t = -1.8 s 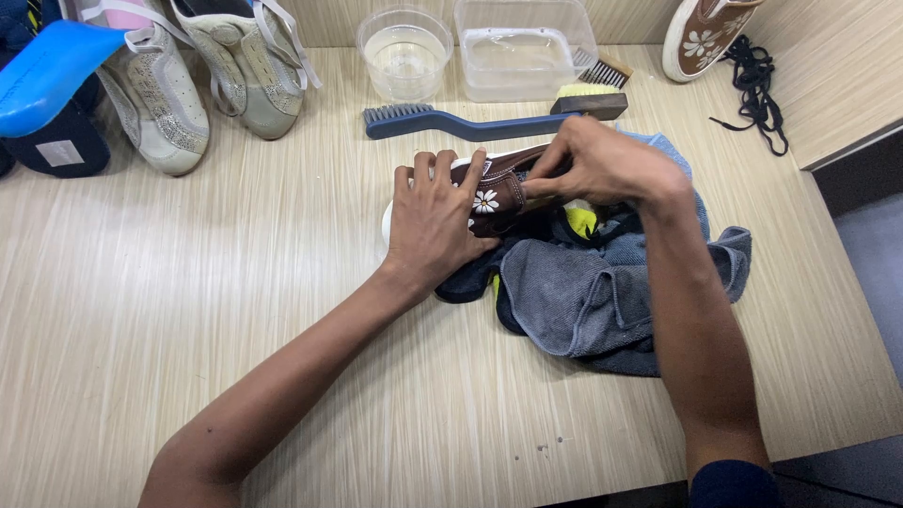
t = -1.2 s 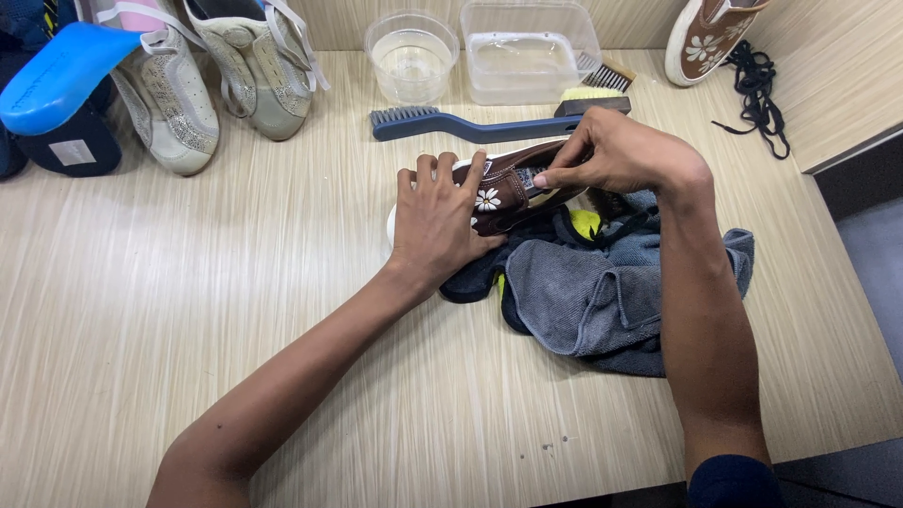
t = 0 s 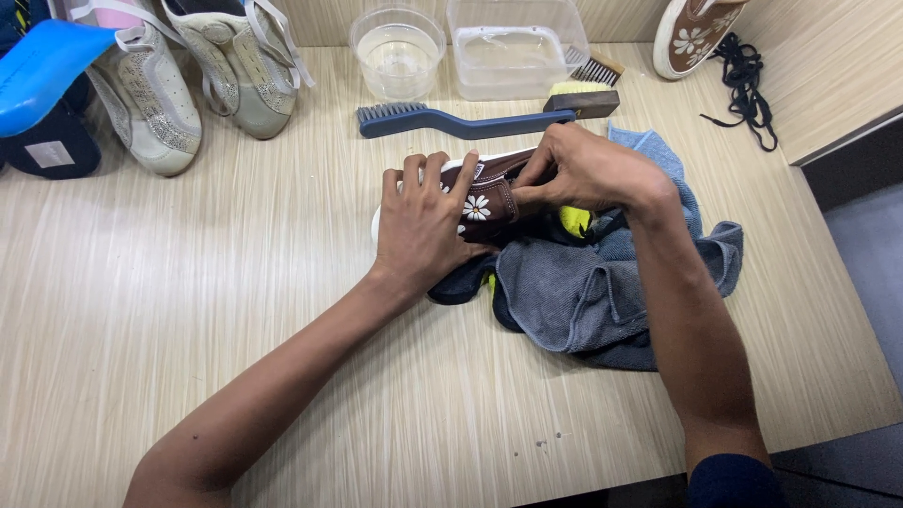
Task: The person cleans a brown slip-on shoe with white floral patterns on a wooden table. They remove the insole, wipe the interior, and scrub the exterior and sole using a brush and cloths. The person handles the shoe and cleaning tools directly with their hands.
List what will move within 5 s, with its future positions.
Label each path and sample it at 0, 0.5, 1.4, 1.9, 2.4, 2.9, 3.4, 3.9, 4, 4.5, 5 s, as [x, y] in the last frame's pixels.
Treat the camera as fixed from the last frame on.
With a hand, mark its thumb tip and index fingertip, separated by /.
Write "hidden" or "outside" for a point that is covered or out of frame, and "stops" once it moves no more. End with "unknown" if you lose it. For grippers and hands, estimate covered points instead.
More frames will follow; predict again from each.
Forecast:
dark brown floral slip-on shoe: [488, 198] [479, 190] [477, 190] [478, 188] [477, 186] [478, 186] [478, 187] [475, 185] [475, 186] [475, 184] [476, 199]
small black brush: [519, 183] hidden hidden [508, 165] [513, 166] [519, 167] [508, 170] [567, 136] [578, 130] [626, 102] [566, 132]
light blue cloth: [659, 176] [659, 176] [659, 176] [659, 176] [659, 176] [659, 176] [659, 176] [659, 176] [659, 176] [659, 176] [653, 194]
left hand: [495, 255]/[472, 153] [500, 258]/[455, 160] [500, 257]/[455, 161] [498, 255]/[455, 160] [497, 254]/[455, 161] [499, 254]/[454, 160] [498, 250]/[454, 159] [493, 239]/[451, 157] [492, 239]/[450, 159] [462, 243]/[447, 153] [461, 256]/[456, 155]
right hand: [509, 200]/[504, 201] [473, 192]/[466, 199] [485, 185]/[496, 161] [504, 180]/[543, 166] [497, 176]/[538, 172] [514, 168]/[564, 166] [506, 181]/[551, 177] [489, 169]/[543, 178] [495, 166]/[544, 172] [662, 100]/[687, 91] [628, 197]/[659, 164]

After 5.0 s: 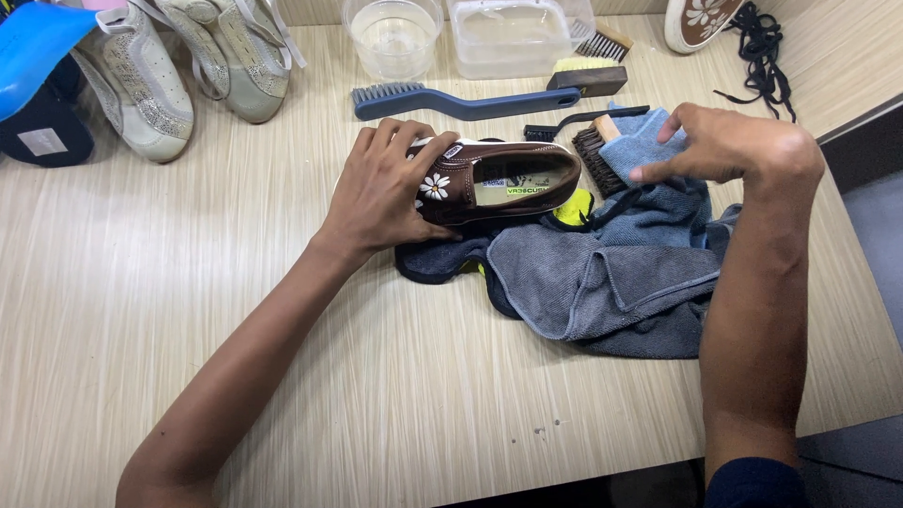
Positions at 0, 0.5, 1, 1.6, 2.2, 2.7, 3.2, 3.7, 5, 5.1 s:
light blue cloth: [655, 176] [561, 170] [556, 159] [576, 153] [552, 157] [550, 151] [549, 164] [591, 189] [604, 199] [604, 199]
left hand: [457, 242]/[450, 137] [466, 244]/[442, 137] [452, 244]/[449, 141] [454, 242]/[450, 139] [481, 269]/[457, 159] [481, 261]/[450, 155] [489, 254]/[447, 156] [491, 256]/[439, 172] [470, 190]/[449, 208] [462, 195]/[458, 193]
right hand: [633, 180]/[667, 144] [546, 170]/[577, 166] [527, 234]/[509, 218] [499, 211]/[459, 198] [505, 172]/[487, 208] [488, 199]/[468, 179] [580, 129]/[576, 98] [526, 158]/[515, 150] [550, 117]/[538, 103] [545, 123]/[548, 92]

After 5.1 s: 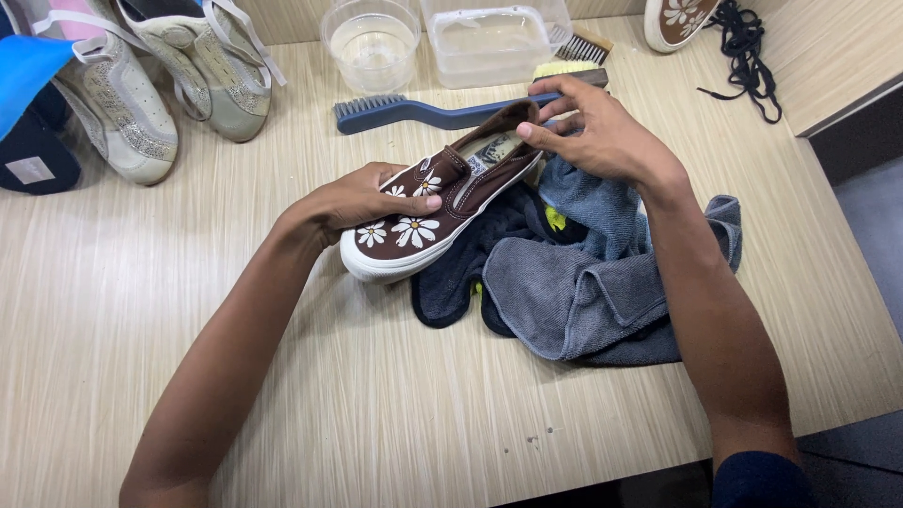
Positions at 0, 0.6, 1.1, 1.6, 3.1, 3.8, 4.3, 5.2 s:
dark brown floral slip-on shoe: [442, 195] [486, 167] [492, 150] [478, 173] [398, 130] [383, 137] [389, 138] [652, 41]
left hand: [440, 206]/[440, 203] [449, 231]/[472, 140] [466, 236]/[464, 146] [475, 240]/[473, 164] [349, 126]/[296, 118] [318, 129]/[316, 114] [274, 139]/[330, 98] [384, 149]/[403, 110]
right hand: [521, 130]/[525, 98] [555, 84]/[541, 69] [577, 100]/[553, 39] [527, 103]/[513, 86] [509, 202]/[466, 141] [479, 192]/[470, 108] [492, 148]/[482, 107] [697, 20]/outside

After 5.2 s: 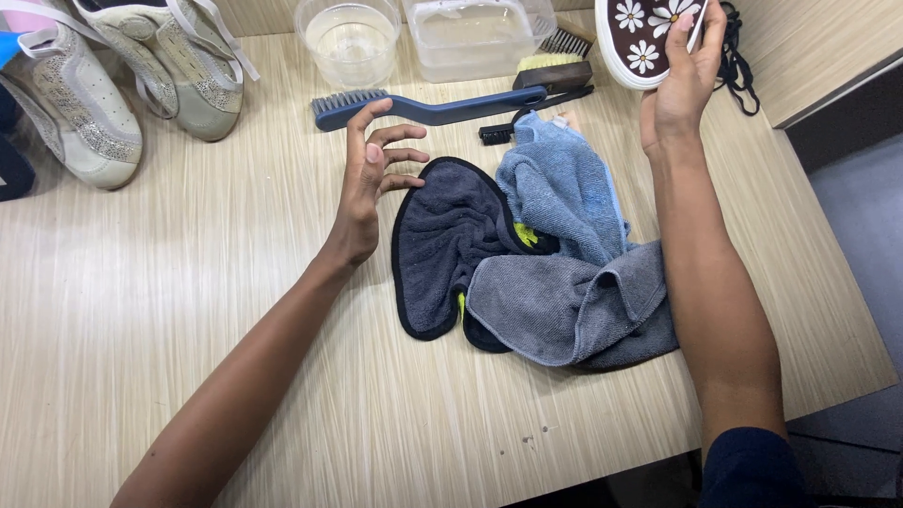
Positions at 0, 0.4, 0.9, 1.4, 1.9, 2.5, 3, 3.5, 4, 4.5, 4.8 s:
dark brown floral slip-on shoe: [649, 34] [617, 39] [626, 41] [641, 35] [666, 33] [636, 24] [636, 24] [636, 24] [636, 24] [616, 23] [647, 7]
light brown floral slip-on shoe: [665, 19] [665, 19] [665, 19] [665, 19] [665, 19] [665, 19] [704, 19] [795, 41] [385, 165] [383, 188] [379, 188]
left hand: [374, 148]/[391, 106] [370, 147]/[397, 111] [461, 199]/[455, 147] [612, 142]/[614, 103] [593, 117]/[590, 65] [597, 126]/[601, 82] [591, 136]/[598, 105] [547, 134]/[551, 88] [305, 146]/[355, 118] [310, 161]/[349, 146] [305, 161]/[345, 151]
right hand: [686, 12]/outside [653, 17]/outside [663, 23]/[664, 8] [661, 26]/[665, 14] [685, 23]/[691, 13] outside outside outside [422, 136]/[412, 142] [546, 48]/outside [618, 43]/[670, 3]

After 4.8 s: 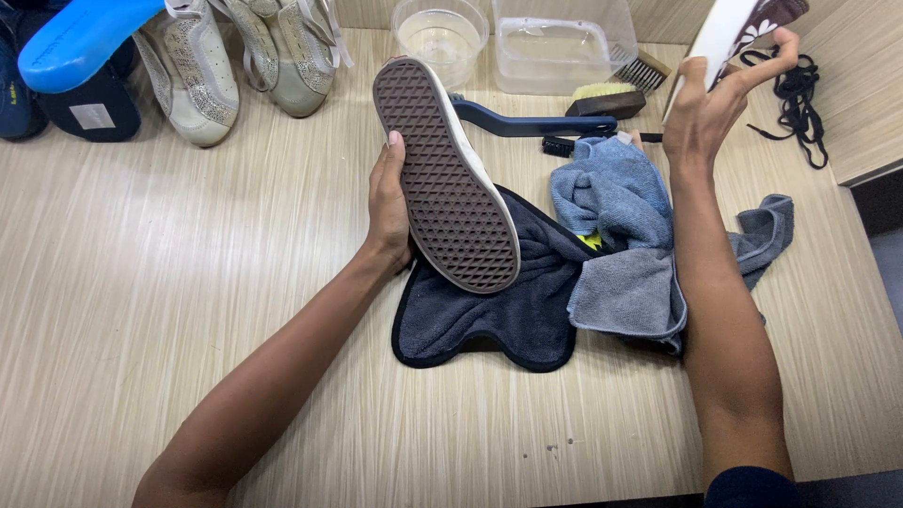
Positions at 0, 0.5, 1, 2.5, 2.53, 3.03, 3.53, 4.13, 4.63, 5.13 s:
dark brown floral slip-on shoe: [736, 40] [551, 113] [532, 128] [603, 78] [624, 73] [748, 58] [722, 68] [704, 56] [716, 63] [716, 63]
light brown floral slip-on shoe: [444, 176] [421, 173] [417, 166] [419, 169] [418, 169] [419, 170] [421, 169] [421, 171] [425, 161] [475, 157]
left hand: [392, 137]/[426, 136] [370, 126]/[410, 123] [368, 120]/[407, 119] [365, 123]/[406, 118] [365, 123]/[405, 118] [364, 122]/[403, 117] [365, 123]/[406, 119] [365, 124]/[404, 116] [378, 123]/[414, 116] [512, 212]/[538, 141]
right hand: [700, 71]/[761, 38] [597, 194]/[530, 113] [600, 192]/[553, 161] [584, 114]/[651, 84] [588, 102]/[681, 73] [678, 44]/[814, 49] [676, 46]/[790, 35] [663, 29]/[782, 20] [652, 57]/[656, 78] [617, 89]/[509, 98]

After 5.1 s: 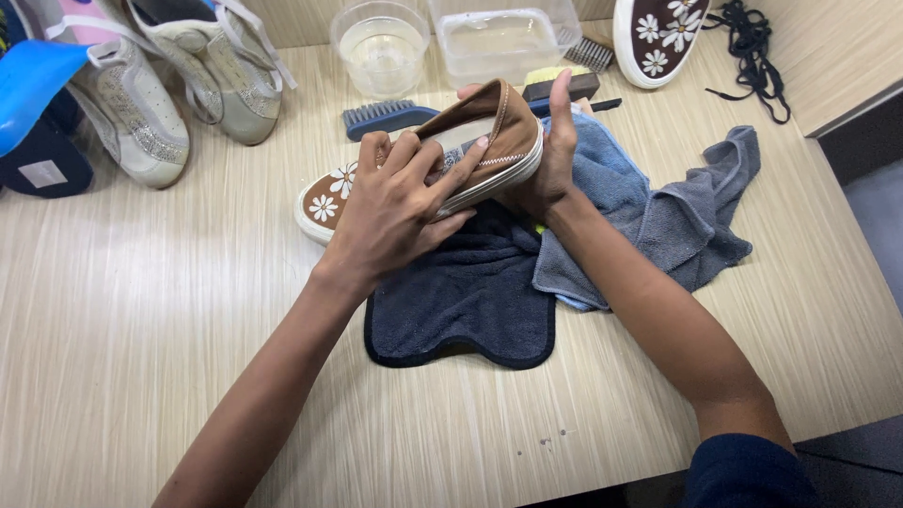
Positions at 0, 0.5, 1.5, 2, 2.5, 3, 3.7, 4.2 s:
light brown floral slip-on shoe: [430, 162] [409, 180] [400, 182] [392, 179] [393, 182] [398, 187] [376, 164] [371, 173]
left hand: [473, 213]/[485, 140] [427, 239]/[428, 181] [397, 234]/[376, 138] [396, 232]/[415, 174] [396, 234]/[417, 167] [423, 242]/[410, 154] [392, 196]/[357, 120] [358, 190]/[362, 140]
right hand: [562, 75]/[458, 98] [488, 123]/[467, 123] [470, 150]/[457, 119] [487, 163]/[465, 115] [452, 171]/[466, 108] [469, 139]/[474, 105] [510, 272]/[474, 236] [496, 165]/[491, 104]

